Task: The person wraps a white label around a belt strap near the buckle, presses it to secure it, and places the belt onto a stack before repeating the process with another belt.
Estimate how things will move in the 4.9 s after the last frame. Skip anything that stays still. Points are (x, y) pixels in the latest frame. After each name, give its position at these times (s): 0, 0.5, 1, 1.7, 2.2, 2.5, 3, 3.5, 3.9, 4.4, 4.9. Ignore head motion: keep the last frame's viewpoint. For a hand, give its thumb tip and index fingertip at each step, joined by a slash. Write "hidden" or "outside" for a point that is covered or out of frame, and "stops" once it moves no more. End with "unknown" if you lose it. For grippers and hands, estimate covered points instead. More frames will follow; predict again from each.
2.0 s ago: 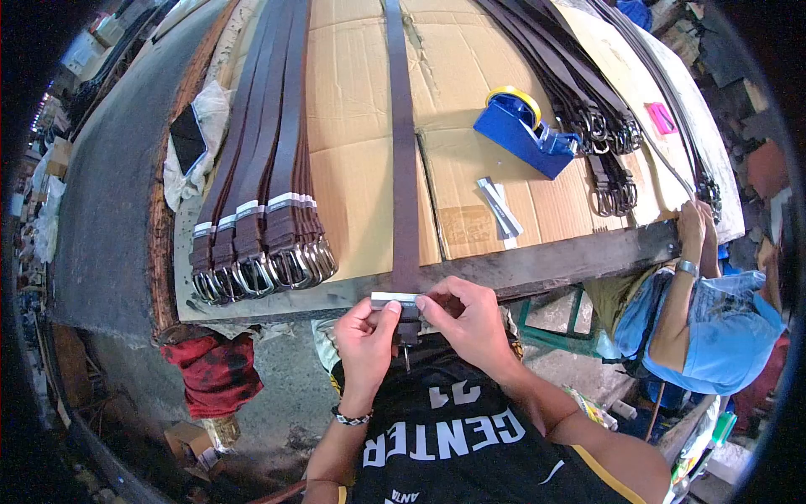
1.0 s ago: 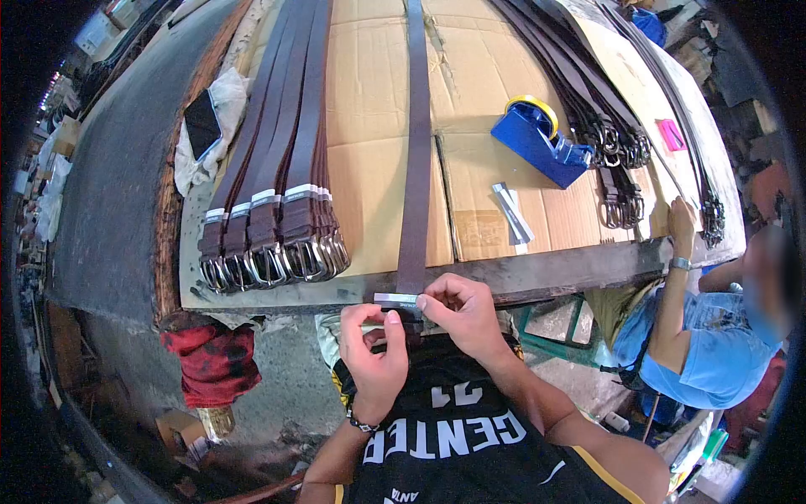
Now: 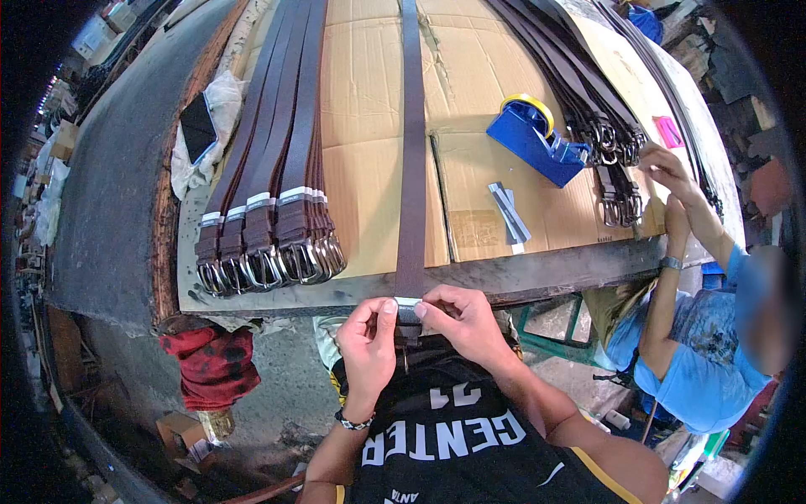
brown leather belt: (414, 164) (418, 163) (403, 170) stops
white paper label: (407, 304) (402, 305) (411, 315) (403, 316) (403, 317) (403, 317) (409, 318) (408, 318) (406, 318) (398, 318) (397, 316)
left hand: (392, 304)/(396, 305) (392, 304)/(406, 311) (389, 310)/(414, 315) (389, 315)/(403, 316) (388, 315)/(398, 313) (388, 317)/(394, 308) (396, 317)/(403, 316) (396, 316)/(403, 320) (396, 317)/(401, 319) (385, 318)/(396, 319) (390, 314)/(404, 321)
right hand: (418, 308)/(420, 314) (424, 302)/(418, 306) (417, 305)/(432, 314) (416, 314)/(420, 319) (417, 316)/(421, 322) (416, 318)/(423, 323) (421, 322)/(423, 326) (418, 323)/(423, 326) (415, 319)/(421, 325) (408, 320)/(416, 327) (403, 315)/(422, 323)

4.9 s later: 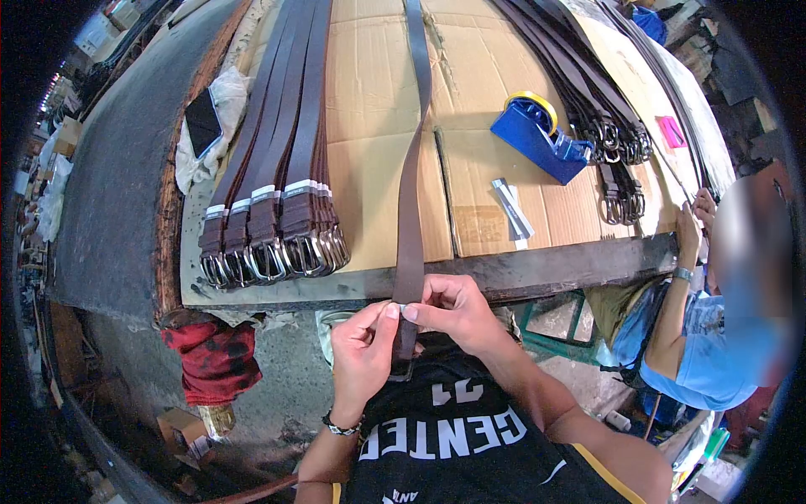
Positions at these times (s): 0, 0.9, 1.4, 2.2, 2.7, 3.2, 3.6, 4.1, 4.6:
brown leather belt: (409, 170) (407, 169) (410, 158) (426, 134) (435, 134) (435, 133) (434, 132) (406, 157) (398, 158)
piece of clear tape: hidden hidden hidden hidden hidden (585, 144) (588, 149) (571, 215) (407, 309)
left hand: (394, 306)/(408, 315) (397, 318)/(403, 317) (396, 314)/(403, 317) (383, 315)/(389, 323) (386, 317)/(393, 325) (385, 317)/(392, 321) (386, 317)/(391, 321) (395, 313)/(402, 317) (394, 313)/(397, 314)
right hand: (406, 308)/(426, 316) (405, 306)/(421, 312) (414, 303)/(421, 309) (593, 148)/(589, 143) (588, 142)/(580, 144) (605, 152)/(589, 145) (600, 160)/(588, 157) (579, 221)/(575, 220) (417, 313)/(410, 306)

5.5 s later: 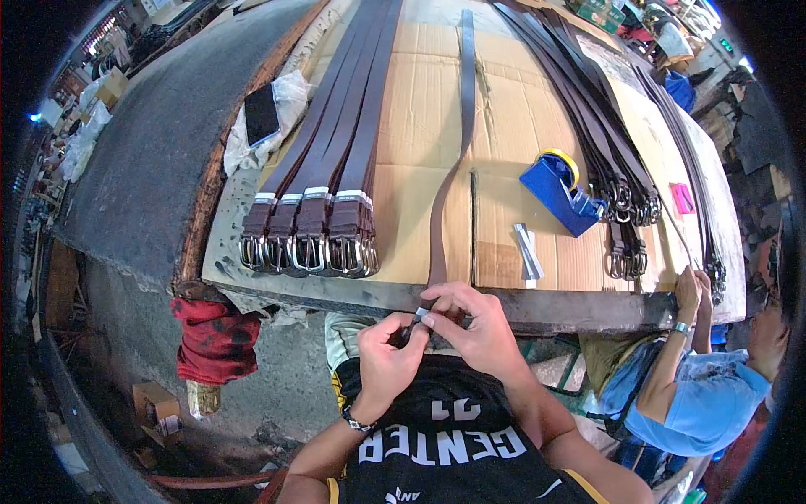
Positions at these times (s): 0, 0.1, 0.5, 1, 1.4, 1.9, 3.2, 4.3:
brown leather belt: (442, 192) (443, 192) (442, 192) (441, 191) (452, 187) (459, 193) (466, 187) (468, 185)
left hand: (423, 324)/(420, 326) (423, 324)/(419, 326) (424, 325)/(419, 326) (424, 325)/(419, 325) (422, 322)/(423, 324) (421, 326)/(421, 336) (422, 306)/(428, 316) (421, 302)/(430, 307)
right hand: (429, 320)/(428, 295) (429, 321)/(430, 297) (429, 320)/(430, 299) (425, 317)/(437, 293) (427, 315)/(445, 282) (439, 319)/(446, 275) (439, 311)/(443, 317) (445, 307)/(452, 315)

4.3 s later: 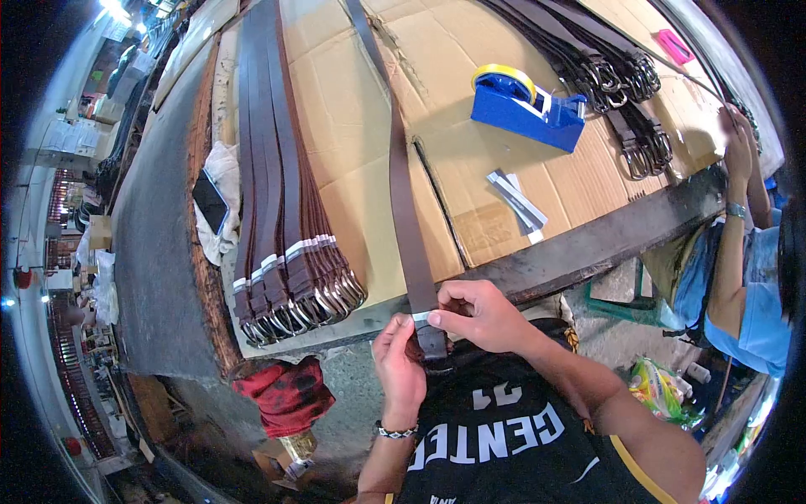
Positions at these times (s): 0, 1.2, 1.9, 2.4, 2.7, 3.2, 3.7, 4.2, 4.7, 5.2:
brown leather belt: (399, 170) (380, 176) (367, 180) (377, 188) (380, 188) (380, 188) (377, 184) (374, 192) (294, 215) (104, 254)
white paper label: (422, 319) (421, 316) (420, 318) (418, 319) (418, 320) (417, 320) (427, 315) (423, 333) (370, 393) (258, 440)
left hand: (407, 319)/(419, 321) (412, 322)/(420, 325) (406, 322)/(415, 326) (403, 320)/(414, 329) (395, 321)/(410, 332) (405, 324)/(411, 326) (401, 328)/(431, 335) (427, 363)/(420, 364) (387, 408)/(378, 405) (313, 425)/(308, 409)
right hand: (432, 317)/(447, 319) (428, 317)/(445, 321) (427, 320)/(436, 321) (426, 321)/(441, 327) (433, 321)/(444, 330) (423, 319)/(437, 323) (435, 312)/(438, 326) (435, 276)/(422, 285) (251, 63)/(250, 79) unknown

